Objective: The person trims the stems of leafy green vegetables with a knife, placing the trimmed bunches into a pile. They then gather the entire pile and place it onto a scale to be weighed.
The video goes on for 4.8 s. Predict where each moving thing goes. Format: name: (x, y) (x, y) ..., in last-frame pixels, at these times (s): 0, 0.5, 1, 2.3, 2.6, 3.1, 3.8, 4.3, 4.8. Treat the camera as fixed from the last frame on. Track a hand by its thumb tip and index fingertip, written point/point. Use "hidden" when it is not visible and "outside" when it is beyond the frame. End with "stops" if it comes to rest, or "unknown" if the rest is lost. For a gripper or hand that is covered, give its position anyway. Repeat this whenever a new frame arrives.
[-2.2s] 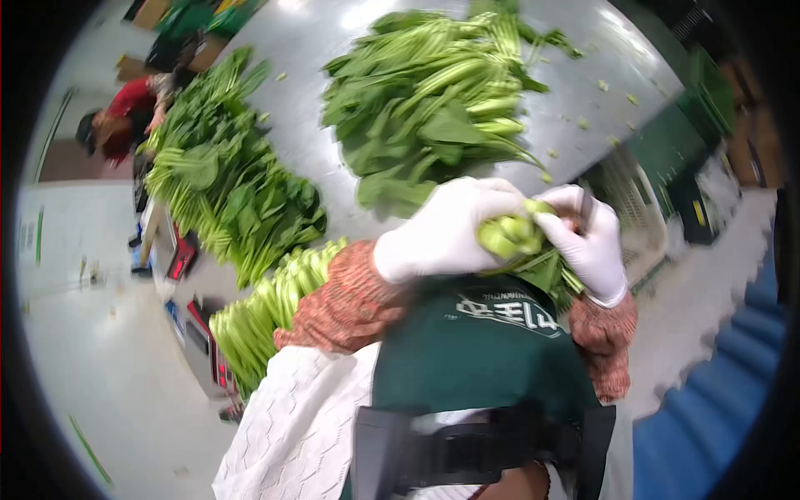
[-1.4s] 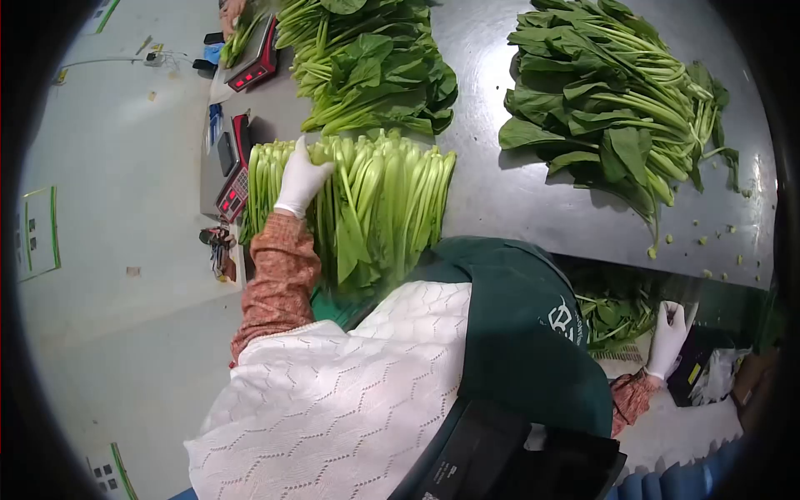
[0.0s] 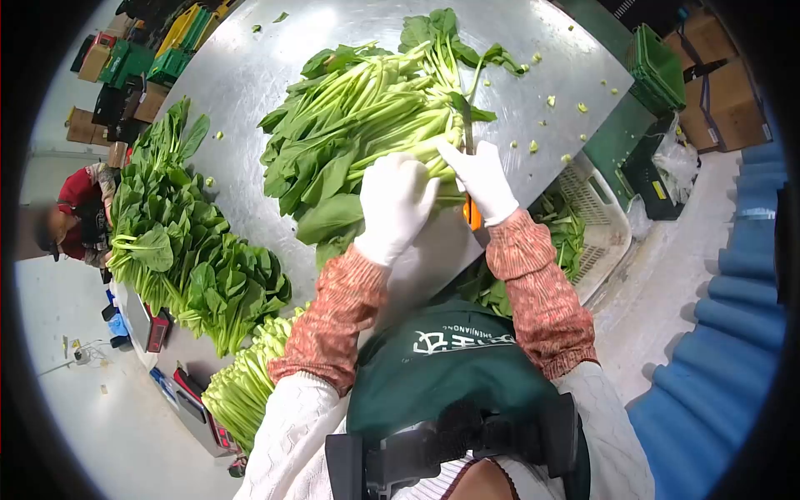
knife with orange handle: (470, 169) (510, 218) (560, 258) hidden hidden (503, 200) (531, 217) (534, 209) (540, 194)
bunch of leafy greens: (381, 200) (431, 226) (475, 285) (309, 218) (334, 215) (356, 229) (398, 263) (326, 244) (381, 231)
left hand: (427, 179)/(420, 169) (480, 233)/(480, 207) (516, 274)/(523, 270) (341, 204)/(331, 204) (360, 197)/(358, 192) (405, 218)/(411, 179) (428, 275)/(438, 243) (352, 235)/(349, 225) (433, 233)/(439, 191)
right hand: (441, 144)/(445, 159) (518, 228)/(513, 210) (525, 273)/(511, 238) (449, 109)/(459, 113) (446, 112)/(452, 104) (461, 205)/(460, 182) (518, 210)/(510, 201) (461, 157)/(452, 139) (483, 198)/(478, 198)

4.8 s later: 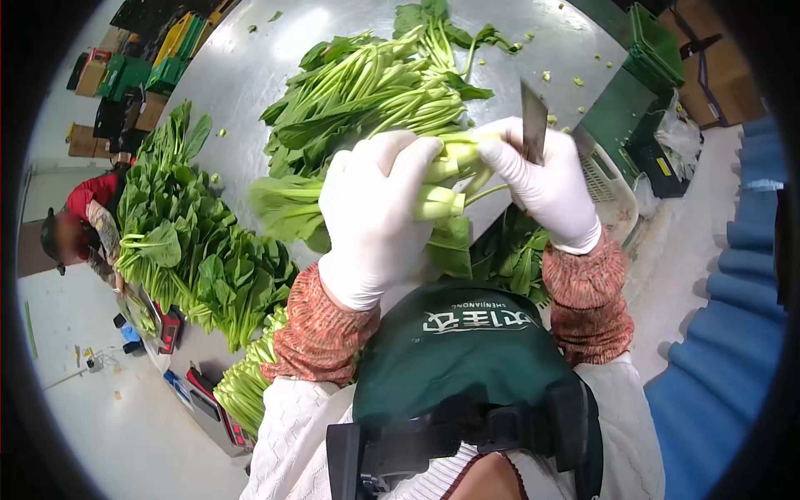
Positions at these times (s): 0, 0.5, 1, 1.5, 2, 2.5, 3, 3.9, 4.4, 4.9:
knife with orange handle: (534, 141) (545, 212) (590, 196) (464, 140) (535, 161) (603, 203) (623, 185) (539, 235) (503, 233) (468, 231)
bunch of leafy greens: (381, 194) (438, 218) (313, 247) (288, 215) (412, 209) (466, 250) (466, 206) (186, 319) (277, 397) hidden
cluster of loose outer leaves: hidden hidden hidden hidden (463, 160) (517, 210) (570, 244) (523, 203) hidden hidden
left hand: (432, 190)/(433, 143) (476, 209)/(477, 184) (277, 254)/(262, 201) (306, 206)/(291, 182) (455, 232)/(455, 199) (483, 282)/(496, 251) (516, 193)/(493, 149) (108, 337)/(106, 314) (258, 371)/(238, 377) (274, 281)/(252, 250)
right hand: (477, 147)/(474, 152) (540, 206)/(533, 180) (576, 184)/(567, 179) (452, 155)/(445, 128) (519, 166)/(515, 124) (568, 200)/(551, 190) (572, 190)/(596, 179) (501, 230)/(491, 216) (568, 220)/(562, 199) (451, 234)/(451, 221)

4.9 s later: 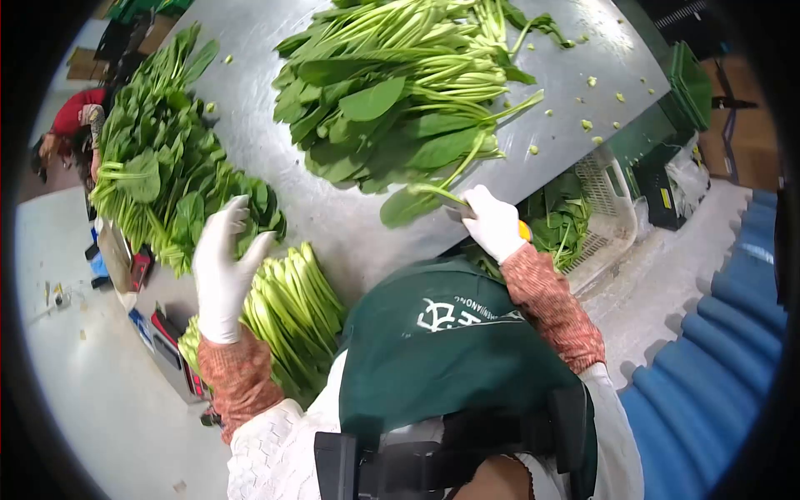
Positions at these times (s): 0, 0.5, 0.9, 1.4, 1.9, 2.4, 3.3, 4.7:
knife with orange handle: (481, 216) (489, 139) (544, 183) (521, 219) (626, 221) (610, 192) (585, 154) (535, 140)
bunch of leafy greens: (425, 156) (419, 155) (443, 168) (445, 186) (475, 208) (486, 196) (393, 147) (333, 176)
left hand: (262, 237)/(242, 197) (460, 213)/(466, 191) (466, 202)/(485, 138) (502, 204)/(509, 174) (561, 269)/(568, 134) (541, 172)/(530, 150) (353, 108)/(401, 63) (382, 154)/(375, 142)
right hand: (463, 215)/(465, 201) (480, 150)/(495, 129) (504, 192)/(522, 163) (539, 228)/(538, 188) (591, 205)/(574, 192) (567, 181)/(569, 160) (556, 137)/(542, 129) (534, 81)/(531, 67)

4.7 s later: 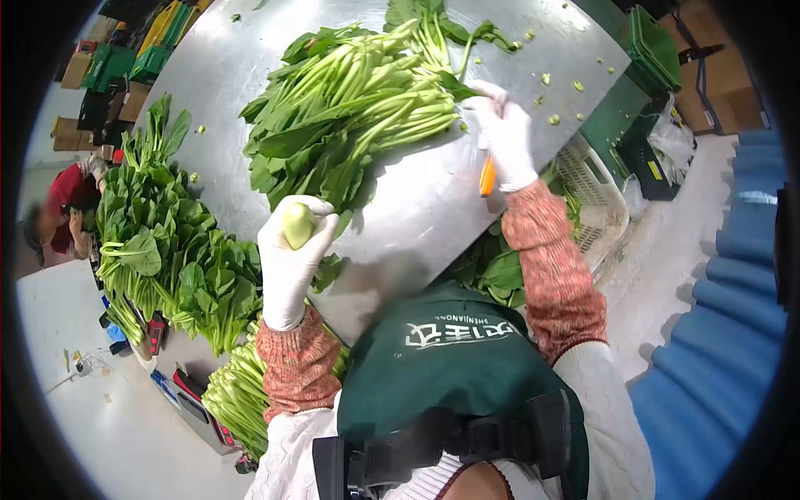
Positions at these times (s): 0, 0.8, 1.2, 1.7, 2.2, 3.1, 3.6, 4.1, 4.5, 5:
knife with orange handle: (489, 162) (537, 192) (507, 135) (473, 83) (408, 103) (532, 253) (509, 224) (496, 203) (487, 195) (473, 196)
bunch of leafy greens: (306, 237) (402, 227) (427, 262) (334, 236) (309, 240) (411, 276) (413, 284) (390, 267) (384, 252) (346, 267)
left hand: (335, 219)/(326, 210) (441, 233)/(454, 197) (461, 258)/(464, 242) (353, 225)/(349, 215) (328, 235)/(320, 221) (445, 281)/(455, 263) (445, 291)/(440, 269) (422, 256)/(418, 237) (410, 241)/(407, 228) (366, 267)/(365, 249)
right hand: (475, 103)/(471, 89) (491, 196)/(487, 198) (516, 212)/(506, 208) (454, 79)/(450, 60) (400, 112)/(398, 105) (499, 274)/(490, 247) (497, 223)/(489, 195) (475, 197)/(481, 189) (455, 189)/(464, 193) (439, 189)/(446, 188)

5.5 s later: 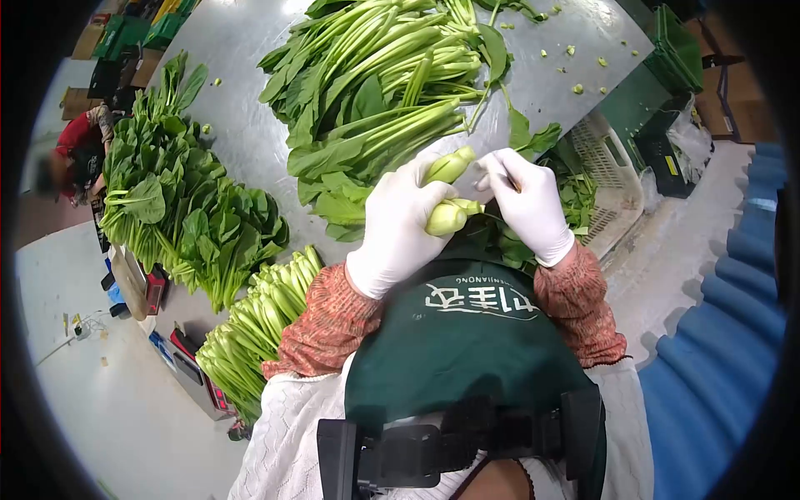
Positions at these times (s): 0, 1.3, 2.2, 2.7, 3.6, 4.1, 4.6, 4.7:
knife with orange handle: (510, 177) hidden (606, 178) (599, 178) (363, 283) (250, 328) (386, 144) (584, 170)
bunch of leafy greens: (406, 203) (361, 175) (189, 384) (239, 380) (247, 372) stops
leafy green stalk: hidden hidden hidden hidden (275, 361) (273, 361) (412, 202) (548, 199)
left hand: (444, 218)/(452, 196) (383, 183)/(390, 157) (172, 371)/(165, 365) (204, 350)/(176, 354) (237, 355)/(196, 355) (255, 346)/(201, 351) (254, 350)/(201, 349) (249, 359)/(197, 350)
right hand: (481, 171)/(482, 168) (570, 146)/(554, 125) (554, 168)/(552, 150) (544, 171)/(541, 152) (250, 352)/(257, 332) (233, 333)/(241, 336) (372, 170)/(363, 161) (517, 162)/(510, 145)

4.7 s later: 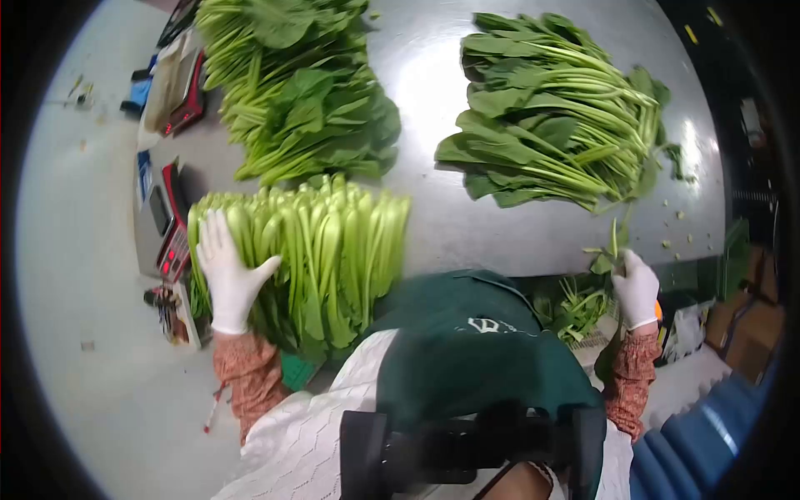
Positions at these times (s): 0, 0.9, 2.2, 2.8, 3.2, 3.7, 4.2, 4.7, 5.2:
knife with orange handle: (652, 306) (625, 221) (611, 249) (617, 235) (613, 264) (633, 184) (669, 201) (649, 259) (587, 283)
bunch of leafy greens: hidden (545, 170) (558, 176) (572, 200) (605, 234) (566, 158) (602, 168) (628, 206) (540, 126)
loose leaves and stems: hidden hidden (539, 239) (539, 239) (539, 239) (539, 239) (539, 239) (539, 239) (530, 254)
left hand: (266, 258)/(216, 209) (584, 198)/(591, 183) (569, 183)/(570, 174) (595, 224)/(606, 208) (615, 242)/(621, 230) (584, 159)/(584, 144) (625, 185)/(644, 172) (645, 206)/(646, 196) (553, 98)/(554, 67)
right hand: (616, 266)/(621, 252) (620, 209)/(612, 208) (592, 203)/(601, 197) (617, 245)/(627, 226) (610, 267)/(605, 261) (628, 171)/(628, 170) (647, 182)/(642, 175) (646, 251)/(640, 243) (559, 269)/(563, 259)

